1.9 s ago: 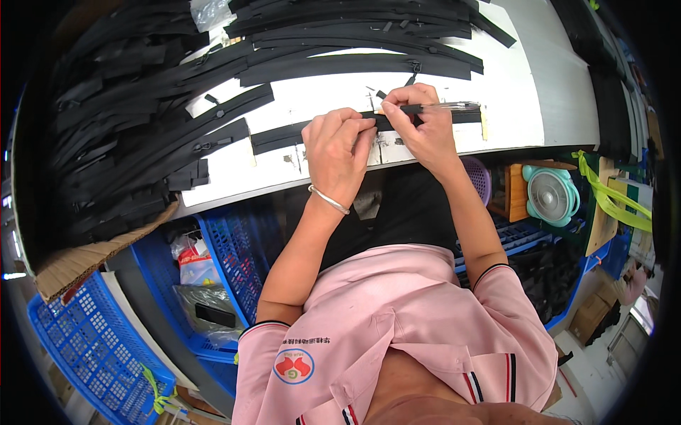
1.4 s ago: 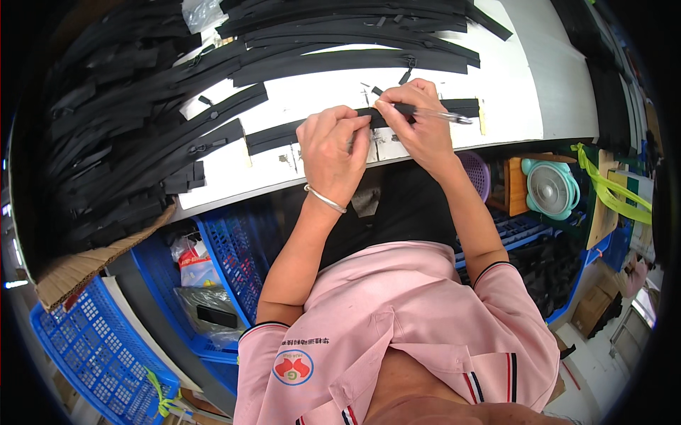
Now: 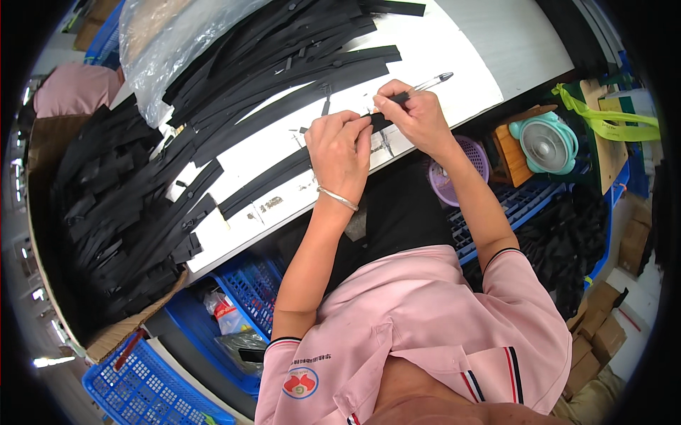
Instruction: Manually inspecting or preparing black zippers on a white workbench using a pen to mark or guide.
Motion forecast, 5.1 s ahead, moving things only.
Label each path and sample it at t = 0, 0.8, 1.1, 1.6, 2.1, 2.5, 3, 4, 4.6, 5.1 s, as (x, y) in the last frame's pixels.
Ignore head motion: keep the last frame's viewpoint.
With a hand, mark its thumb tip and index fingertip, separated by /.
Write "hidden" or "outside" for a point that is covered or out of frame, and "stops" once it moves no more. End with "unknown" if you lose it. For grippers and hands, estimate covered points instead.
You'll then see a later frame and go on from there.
clear pen with black grip: (413, 92) (405, 97) (406, 109) (406, 104) (406, 163) (413, 156) (421, 153) (413, 153) (284, 158) (286, 158)
black zipper: (304, 158) (298, 158) (320, 141) (308, 79) (297, 73) (297, 73) (297, 73) hidden hidden hidden
black zipper: hidden hidden hidden (324, 128) (335, 135) (300, 147) (307, 150) (303, 155) (313, 151) (322, 148)
left hand: (369, 129)/(367, 122) (359, 126)/(359, 118) (310, 98)/(303, 85) (312, 124)/(313, 114) (330, 118)/(328, 112) (333, 137)/(328, 120) (236, 182)/(213, 175) (293, 208)/(256, 193) unknown
right hand: (378, 102)/(382, 107) (381, 113)/(381, 117) (367, 111)/(369, 109) (377, 91)/(373, 84) (389, 141)/(392, 128) (393, 140)/(394, 127) (403, 130)/(396, 121) (375, 126)/(363, 106) (258, 177)/(262, 172) (260, 183)/(269, 183)

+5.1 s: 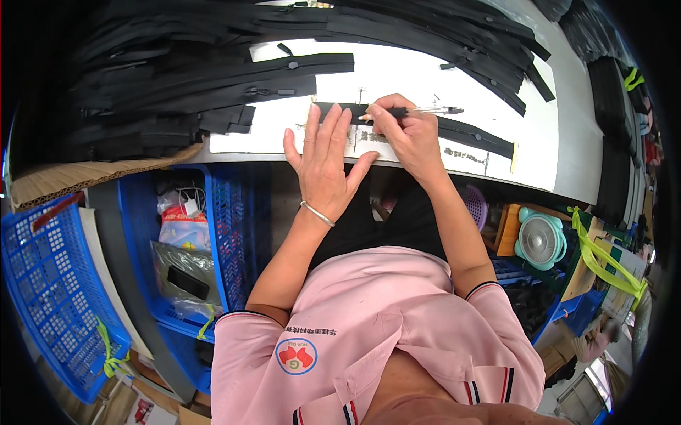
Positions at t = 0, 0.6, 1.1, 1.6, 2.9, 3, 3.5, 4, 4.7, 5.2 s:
clear pen with black grip: (413, 112) (395, 117) (480, 128) (468, 130) (519, 146) (516, 145) (504, 144) (513, 147) (491, 108) (454, 173)
black zipper: (431, 126) (426, 126) (416, 124) (415, 125) (426, 127) (432, 129) (416, 126) (416, 125) (426, 65) (425, 71)
black zipper: hidden hidden hidden hidden (260, 68) (260, 68) (260, 68) (260, 68) (234, 52) (351, 110)
left hand: (373, 155)/(349, 114) (366, 155)/(342, 115) (362, 156)/(338, 115) (372, 147)/(353, 112) (417, 133)/(419, 125) (434, 138)/(438, 128) (467, 142)/(472, 137) (464, 142)/(468, 134) (315, 69)/(320, 57) (434, 150)/(440, 115)
right hand: (372, 112)/(373, 119) (364, 118)/(366, 118) (448, 112)/(444, 116) (436, 117)/(435, 118) (499, 131)/(491, 134) (495, 131)/(487, 136) (488, 130)/(482, 135) (492, 135)/(486, 139) (475, 85)/(492, 81) (441, 154)/(452, 135)

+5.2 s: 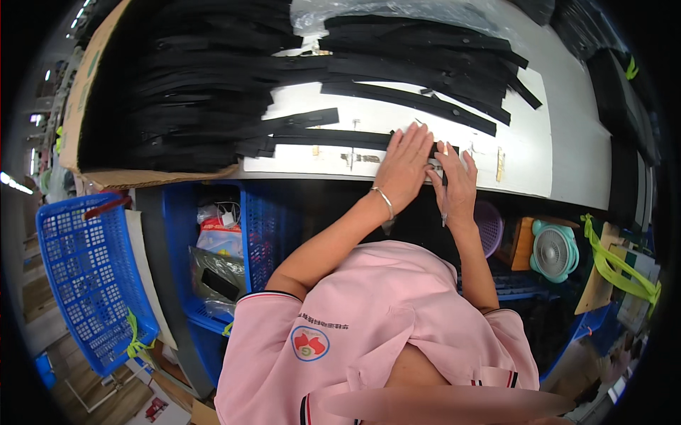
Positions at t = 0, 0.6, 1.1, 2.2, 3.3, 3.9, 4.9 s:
clear pen with black grip: (445, 186) (490, 189) (421, 142) (389, 138) (447, 142) (470, 142) (492, 144)
black zipper: (346, 138) (403, 143) (403, 145) (411, 145) (412, 146) (417, 147) (420, 148)
left hand: (427, 167)/(429, 135) (369, 176)/(343, 138) (372, 177)/(347, 141) (374, 178)/(350, 141) (413, 182)/(405, 147) (409, 176)/(402, 143) (461, 154)/(461, 147)
right hand: (433, 170)/(440, 152) (480, 175)/(485, 160) (386, 138)/(383, 133) (364, 142)/(371, 148) (427, 136)/(427, 139) (445, 141)/(438, 147) (475, 138)/(473, 139)

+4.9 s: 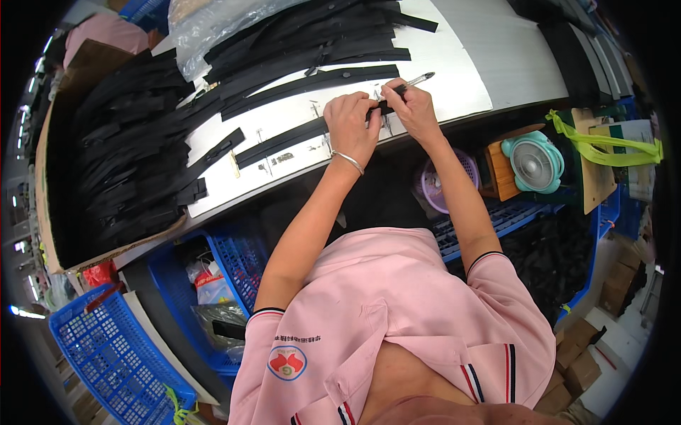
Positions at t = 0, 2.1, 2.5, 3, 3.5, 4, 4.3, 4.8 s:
clear pen with black grip: (404, 87) (395, 145) (425, 131) (394, 121) (305, 124) (299, 128) (304, 128) (364, 99)
black zipper: (191, 173) (287, 139) (300, 131) (304, 132) (297, 134) (305, 131) (314, 128) (319, 129)
left hand: (377, 111)/(374, 105) (336, 123)/(328, 106) (300, 166)/(284, 144) (291, 172)/(266, 151) (293, 170)/(268, 151) (292, 170)/(268, 151) (291, 171)/(267, 152) (288, 174)/(264, 153)
right hand: (384, 89)/(384, 92) (378, 137)/(379, 120) (412, 120)/(411, 108) (362, 111)/(357, 99) (279, 135)/(281, 134) (277, 144)/(284, 147) (281, 147)/(283, 149) (336, 106)/(338, 114)

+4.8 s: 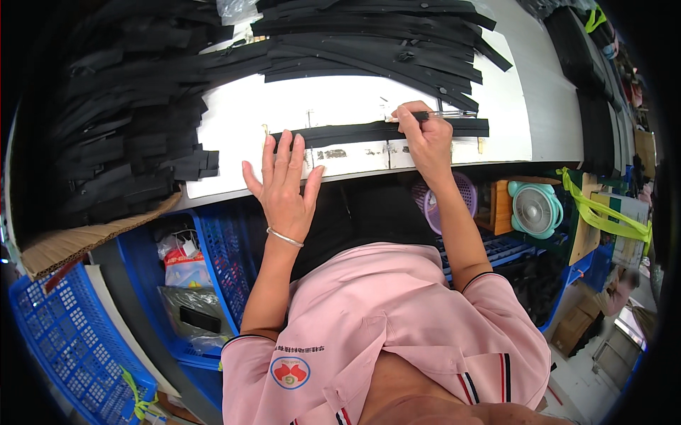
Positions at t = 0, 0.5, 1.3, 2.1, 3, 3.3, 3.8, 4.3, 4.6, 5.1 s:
clear pen with black grip: (431, 115) (424, 115) (474, 121) (476, 121) (492, 132) (492, 134) (440, 120) (435, 107) (434, 106) (467, 149)
black zipper: (378, 131) (382, 131) (377, 130) (375, 131) (375, 130) (374, 85) (375, 89) (374, 64) stops
black zipper: hidden hidden hidden hidden hidden hidden hidden hidden (215, 64) (348, 139)
left hand: (320, 169)/(299, 138) (375, 148)/(377, 128) (365, 146)/(373, 131) (434, 136)/(437, 130) (416, 128)/(435, 108) (423, 88)/(433, 58) (223, 70)/(223, 56) (222, 85)/(230, 66) (218, 76)/(231, 51) (381, 141)/(385, 124)
right hand: (400, 110)/(396, 119) (395, 112)/(393, 117) (444, 120)/(434, 127) (454, 114)/(448, 118) (468, 126)/(460, 131) (465, 119)/(458, 115) (428, 117)/(429, 89) (425, 100)/(428, 74) (424, 98)/(427, 74) (454, 123)/(465, 104)

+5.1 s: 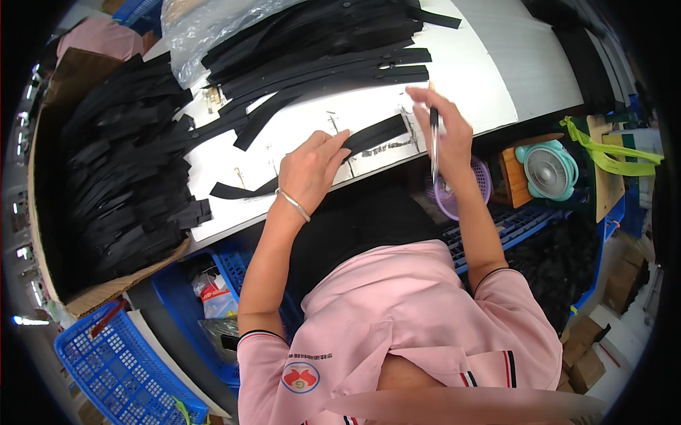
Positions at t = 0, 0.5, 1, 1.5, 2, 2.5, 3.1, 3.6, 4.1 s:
clear pen with black grip: (434, 133) (447, 155) (453, 151) (353, 129) (315, 138) (313, 140) (387, 107) (379, 112) (373, 118)
black zipper: (314, 159) (338, 139) (338, 142) (333, 140) (341, 141) stops
left hand: (344, 152)/(345, 134) (306, 162)/(303, 141) (307, 193)/(275, 170) (313, 191)/(278, 169) (315, 191)/(281, 168) (315, 192)/(281, 169) (314, 195)/(276, 171) (366, 187)/(336, 150) (359, 185)/(335, 152)
right hand: (413, 111)/(416, 87) (435, 135)/(437, 111) (443, 129)/(442, 112) (320, 146)/(315, 144) (287, 154)/(292, 152) (291, 162)/(294, 161) (354, 117)/(354, 120) (347, 123)/(350, 126) (347, 135)/(352, 135)

